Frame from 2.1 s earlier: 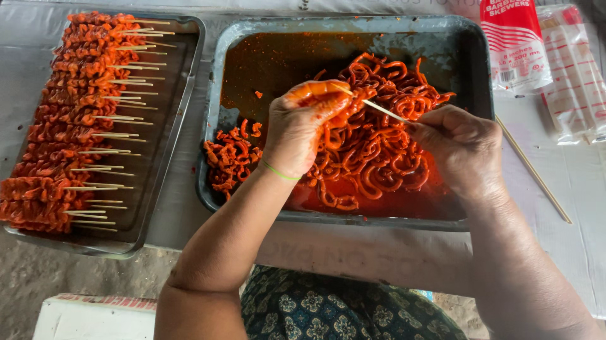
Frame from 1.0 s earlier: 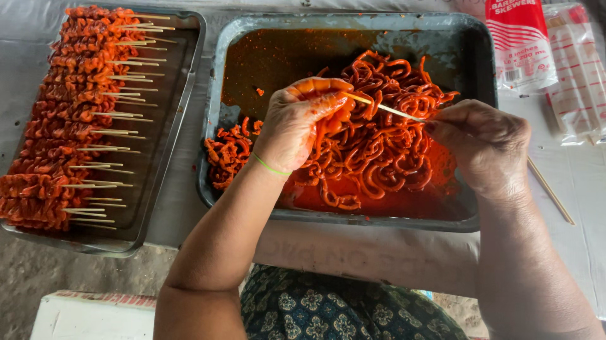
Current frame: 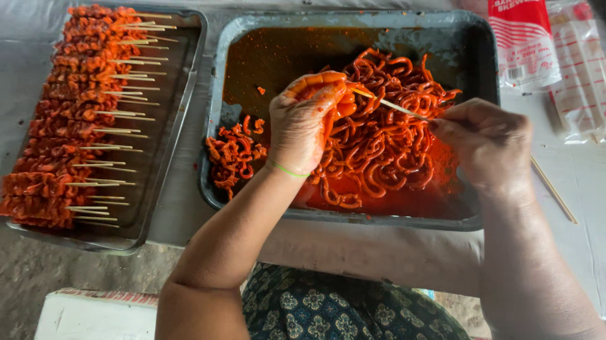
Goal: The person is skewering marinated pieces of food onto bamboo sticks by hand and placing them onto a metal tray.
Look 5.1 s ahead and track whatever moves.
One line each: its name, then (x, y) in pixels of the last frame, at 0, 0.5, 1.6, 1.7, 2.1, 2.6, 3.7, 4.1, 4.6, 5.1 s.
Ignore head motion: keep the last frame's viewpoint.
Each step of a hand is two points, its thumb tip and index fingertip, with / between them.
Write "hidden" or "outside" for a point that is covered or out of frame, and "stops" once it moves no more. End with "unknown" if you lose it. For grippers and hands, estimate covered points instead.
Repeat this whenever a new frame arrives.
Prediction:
bamboo skewer: (391, 105) (375, 102) (400, 105) (401, 105) (396, 103) (392, 102) (386, 102) (378, 102) (385, 100) (382, 96)
short marinated intestine strand: (358, 100) (354, 93) (371, 101) (373, 100) (369, 94) (365, 97) (359, 93) (353, 93) (360, 88) (362, 83)
left hand: (334, 87)/(337, 77) (350, 92)/(352, 81) (340, 90)/(347, 84) (338, 93)/(345, 85) (341, 92)/(343, 80) (349, 87)/(358, 83) (331, 74)/(335, 68) (340, 79)/(345, 73) (338, 82)/(339, 74) (354, 90)/(354, 79)
right hand: (438, 125)/(440, 120) (414, 131)/(415, 127) (448, 117)/(457, 118) (451, 116)/(457, 118) (437, 118)/(445, 120) (433, 116)/(448, 120) (421, 123)/(431, 123) (414, 123)/(429, 132) (418, 121)/(431, 126) (417, 120)/(431, 127)

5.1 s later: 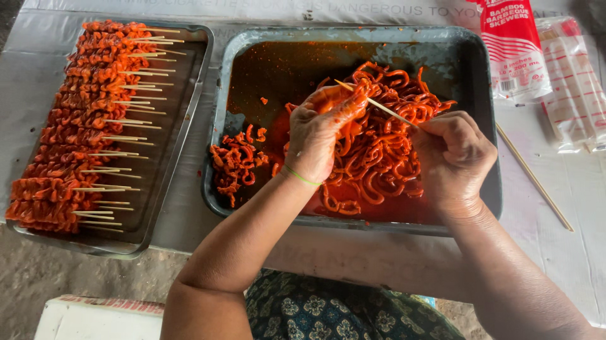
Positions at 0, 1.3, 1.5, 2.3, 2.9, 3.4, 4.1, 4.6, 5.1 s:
bamboo skewer: (380, 106) (386, 114) (389, 114) (398, 106) (396, 106) (396, 110) (401, 100) (406, 88) (398, 101)
short marinated intestine strand: (361, 93) (373, 109) (377, 110) (392, 103) (391, 104) (390, 107) (396, 100) (398, 87) (392, 101)
marinated intestine strand: hidden hidden hidden hidden hidden hidden (240, 133) (256, 111) (321, 104)
left hand: (353, 100)/(353, 90) (337, 92)/(342, 87) (335, 94)/(341, 87) (341, 99)/(341, 84) (332, 91)/(335, 85) (316, 92)/(319, 74) (239, 128)/(232, 125) (249, 107)/(259, 86) (309, 73)/(314, 58)
right hand: (413, 128)/(427, 135) (424, 131)/(433, 132) (427, 132)/(436, 133) (436, 133)/(442, 124) (438, 132)/(438, 122) (435, 136)/(437, 129) (443, 131)/(443, 124) (447, 125)/(442, 120) (441, 130)/(441, 122)

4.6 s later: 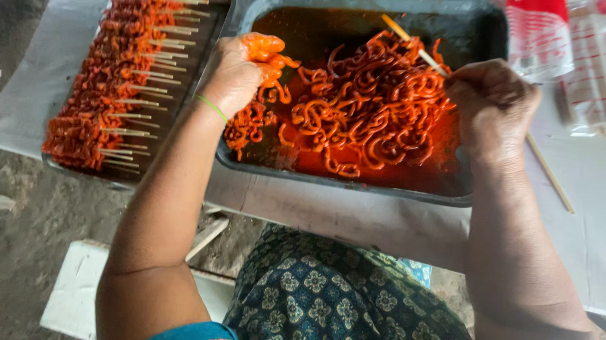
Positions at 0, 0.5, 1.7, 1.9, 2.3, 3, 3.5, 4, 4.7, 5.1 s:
bamboo skewer: (419, 51) (410, 64) (395, 78) (398, 76) (388, 76) (397, 79) (397, 84) (390, 87) stops
short marinated intestine strand: (412, 50) (405, 64) (390, 75) (394, 73) (380, 74) (387, 77) (392, 80) (384, 82) stops
marinated intestine strand: (276, 72) (335, 62) (339, 80) (344, 66) (353, 76) (353, 90) (342, 77) (344, 77) (348, 72) (344, 77)
left hand: (270, 67)/(280, 48) (326, 29)/(333, 16) (341, 47)/(345, 31) (344, 50)/(348, 35) (349, 51)/(354, 40) (355, 70)/(357, 51) (339, 45)/(341, 22) (340, 47)/(343, 23) (347, 52)/(353, 38) (349, 54)/(357, 47)
right hand: (458, 89)/(453, 83) (451, 94)/(452, 85) (439, 100)/(441, 94) (441, 99)/(443, 93) (421, 101)/(424, 100) (431, 98)/(432, 103) (434, 106)/(439, 97) (425, 109)/(429, 101) (423, 108)/(424, 97) (420, 109)/(419, 100)

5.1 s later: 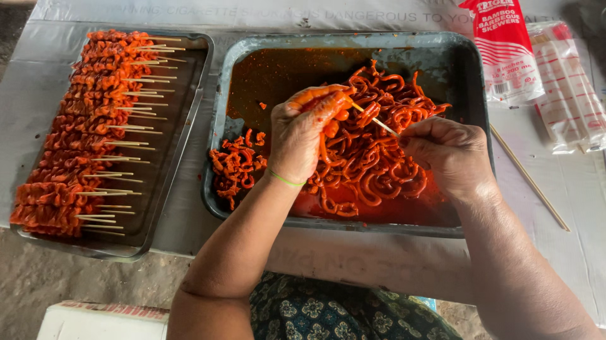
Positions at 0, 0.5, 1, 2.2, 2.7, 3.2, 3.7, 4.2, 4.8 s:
bamboo skewer: (374, 120) (388, 112) (381, 116) (378, 115) (389, 101) (379, 115) (373, 111) (369, 108) (390, 109)
short marinated intestine strand: (366, 115) (385, 106) (375, 116) (373, 116) (382, 101) (369, 113) (362, 109) (361, 103) (382, 105)
marinated intestine strand: (331, 121) (350, 106) (344, 109) (341, 112) (357, 97) (341, 107) (341, 104) (346, 105) (349, 101)
left hand: (335, 99)/(341, 90) (338, 103)/(345, 100) (328, 97)/(332, 89) (333, 101)/(339, 94) (339, 106)/(347, 95) (325, 93)/(331, 84) (326, 91)/(333, 80) (337, 94)/(342, 84) (331, 95)/(335, 87)
right hand: (408, 144)/(405, 135) (422, 135)/(422, 126) (416, 136)/(419, 129) (411, 139)/(413, 129) (425, 124)/(425, 127) (421, 133)/(425, 127) (414, 132)/(420, 131) (405, 132)/(411, 132) (429, 127)/(435, 124)

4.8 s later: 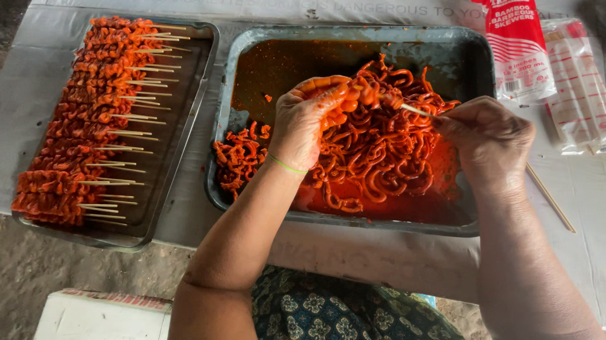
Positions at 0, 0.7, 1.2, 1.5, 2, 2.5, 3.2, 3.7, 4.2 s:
bamboo skewer: (399, 105) (388, 104) (390, 96) (395, 98) (384, 105) (377, 105) (369, 107) (362, 104) (353, 101)
short marinated intestine strand: (391, 101) (381, 102) (384, 94) (387, 97) (374, 104) (365, 103) (356, 100) (354, 97) hidden
marinated intestine strand: (358, 95) (359, 91) (363, 83) (362, 87) (352, 93) (345, 91) (343, 94) (344, 96) (338, 92)
left hand: (339, 89)/(344, 81) (337, 91)/(341, 82) (342, 94)/(349, 82) (331, 88)/(336, 84) (329, 82)/(331, 75) (329, 81)/(330, 75) (330, 78)/(333, 71) (338, 85)/(343, 78) (335, 81)/(335, 72)
right hand: (438, 124)/(445, 121) (429, 124)/(440, 122) (434, 120)/(436, 121) (442, 121)/(448, 116) (430, 126)/(436, 124) (424, 129)/(432, 129) (409, 129)/(408, 128) (407, 131)/(409, 131) (397, 134)/(400, 138)

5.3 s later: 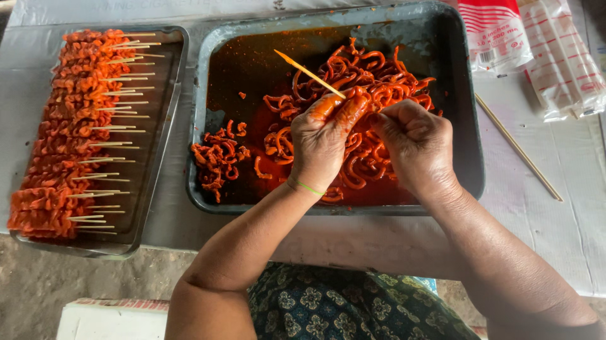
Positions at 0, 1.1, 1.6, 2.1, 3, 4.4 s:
bamboo skewer: (329, 87) hidden hidden hidden (366, 62) (348, 86)
short marinated intestine strand: (362, 102) hidden hidden hidden (401, 88) (386, 104)
marinated intestine strand: (352, 104) hidden hidden hidden (389, 80) (374, 98)
long marinated intestine strand: hidden (342, 131) (312, 122) (286, 114) (299, 75) (292, 81)
left hand: (358, 104)/(359, 92) (342, 132)/(349, 122) unknown
right hand: (374, 120)/(379, 124) (477, 59)/(481, 75) (485, 48)/(485, 52) (484, 51)/(485, 60) (411, 96)/(410, 98) (401, 115)/(397, 109)

